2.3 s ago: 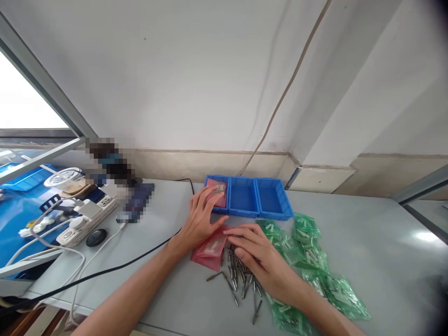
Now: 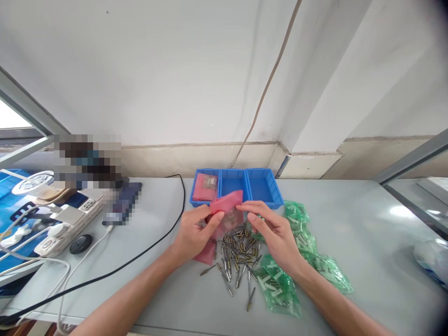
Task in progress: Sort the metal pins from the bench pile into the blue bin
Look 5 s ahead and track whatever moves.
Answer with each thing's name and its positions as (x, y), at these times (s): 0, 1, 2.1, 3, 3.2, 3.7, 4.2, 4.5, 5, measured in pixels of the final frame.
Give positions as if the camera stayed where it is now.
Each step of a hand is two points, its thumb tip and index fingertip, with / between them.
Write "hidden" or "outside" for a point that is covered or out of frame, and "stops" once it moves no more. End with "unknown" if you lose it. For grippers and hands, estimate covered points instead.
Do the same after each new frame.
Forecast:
pink bag of small parts: (227, 213) (239, 209) (234, 218) (238, 218) (237, 216) (234, 214) (235, 211) stops
left hand: (221, 213)/(217, 225) (220, 222)/(233, 220) (220, 214)/(224, 207) (226, 220)/(232, 217) (224, 217)/(230, 216) (226, 219)/(228, 208) (232, 220)/(229, 220) (230, 218)/(228, 221) (231, 221)/(234, 215)
right hand: (250, 214)/(239, 211) (250, 208)/(249, 214) (247, 209)/(249, 215) (247, 210)/(248, 218) (244, 211)/(245, 219) (240, 216)/(241, 224) (242, 216)/(238, 218) (239, 220)/(234, 212) (240, 218)/(236, 215)

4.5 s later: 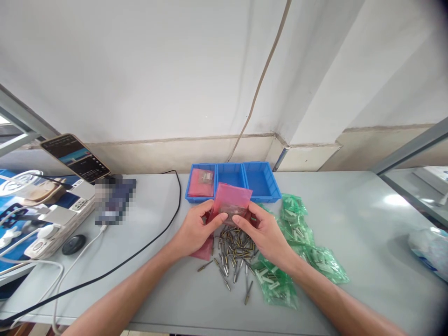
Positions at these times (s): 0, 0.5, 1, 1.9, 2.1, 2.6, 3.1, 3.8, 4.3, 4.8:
pink bag of small parts: (231, 205) (230, 205) (227, 206) (228, 207) (228, 208) (227, 208) (231, 201) (225, 213) (233, 201) (202, 182)
left hand: (226, 214)/(225, 216) (228, 216)/(231, 210) (230, 219)/(232, 213) (230, 220)/(232, 211) (230, 220)/(232, 212) (230, 220)/(231, 214) (214, 212)/(225, 197) (220, 206)/(208, 220) (218, 214)/(227, 209) (195, 191)/(200, 186)
right hand: (235, 215)/(231, 207) (237, 214)/(232, 210) (236, 215)/(234, 215) (236, 216)/(237, 221) (237, 216)/(237, 222) (236, 216)/(233, 217) (242, 207)/(242, 205) (243, 207)/(241, 211) (249, 199)/(245, 207) (248, 200)/(241, 205)

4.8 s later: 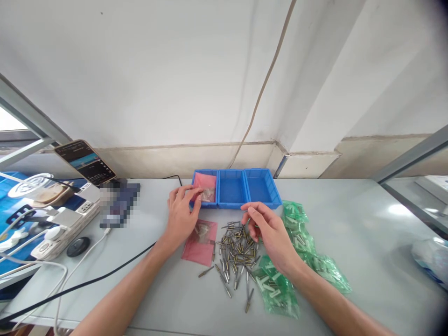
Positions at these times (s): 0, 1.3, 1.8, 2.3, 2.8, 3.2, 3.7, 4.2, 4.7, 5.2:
pink bag of small parts: (200, 243) (200, 243) (202, 234) (231, 214) (232, 215) (229, 215) (235, 214) (236, 217) (240, 226) (237, 221)
left hand: (197, 196)/(202, 191) (211, 207)/(213, 188) (213, 207)/(210, 186) (219, 216)/(215, 192) (214, 218)/(228, 213) (212, 215)/(225, 208) (228, 213)/(225, 219) (219, 227)/(234, 217) (225, 227)/(231, 220) (225, 223)/(224, 229)
right hand: (249, 206)/(243, 211) (217, 266)/(210, 249) (226, 244)/(212, 232) (245, 212)/(249, 207) (245, 212)/(244, 213) (246, 214)/(238, 212) (246, 208)/(246, 211) (252, 210)/(246, 214) (248, 217)/(245, 215) (245, 219)/(245, 224)

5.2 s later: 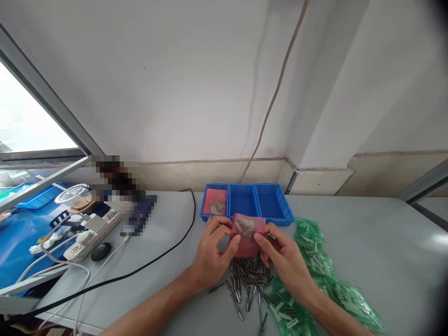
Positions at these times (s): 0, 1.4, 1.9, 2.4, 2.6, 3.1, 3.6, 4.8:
pink bag of small parts: (248, 235) (246, 231) (247, 237) (245, 233) (247, 236) (247, 231) (247, 238) (216, 204)
left hand: (236, 236)/(235, 242) (233, 233)/(237, 228) (234, 237)/(241, 225) (236, 232)/(236, 240) (236, 236)/(238, 242) (235, 238)/(240, 235) (235, 233)/(233, 217) (210, 204)/(209, 211)
right hand: (256, 233)/(256, 238) (266, 231)/(250, 239) (257, 236)/(250, 229) (257, 230)/(258, 233) (261, 228)/(264, 224) (260, 228)/(259, 228) (255, 233)/(255, 242) (265, 225)/(256, 226)

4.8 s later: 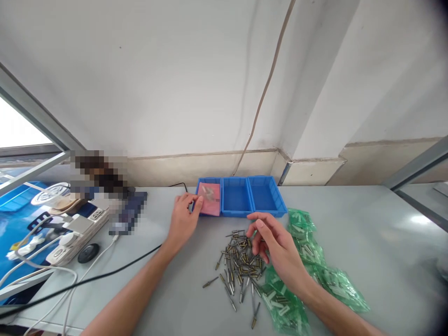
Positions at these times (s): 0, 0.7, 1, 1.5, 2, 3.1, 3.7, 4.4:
pile of metal pins: (242, 263) (242, 263) (236, 261) (240, 259) (246, 260) (252, 257) stops
metal pin: hidden hidden hidden hidden hidden (251, 210) (250, 224) (248, 227)
left hand: (202, 199)/(202, 206) (212, 209)/(212, 200) (212, 210)/(214, 199) (218, 216)/(221, 200) (242, 301)/(232, 241) (244, 254)/(252, 239) (244, 255)/(247, 244) (243, 255)/(243, 247)
right hand: (258, 219)/(249, 220) (228, 303)/(219, 247) (232, 269)/(224, 249) (239, 250)/(230, 243) (247, 240)/(238, 240) (255, 211)/(250, 215) (254, 221)/(252, 220) (252, 224)/(255, 224)

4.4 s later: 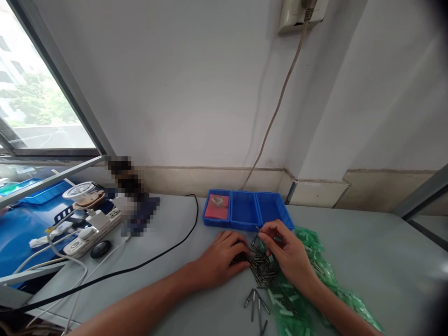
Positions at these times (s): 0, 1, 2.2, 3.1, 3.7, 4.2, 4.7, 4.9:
metal pin: (256, 235) (259, 229) (261, 226) (256, 231) (261, 223) (252, 223) (249, 219) (249, 219)
left hand: (250, 266)/(250, 258) (245, 254)/(246, 248) (243, 254)/(244, 253) stops
right hand: (260, 232)/(262, 234) (261, 230)/(262, 234) (265, 227)/(262, 235) (259, 233)/(262, 237) (264, 220)/(273, 240) (261, 223)/(257, 229) (256, 247)/(253, 245) (258, 244)/(255, 246)

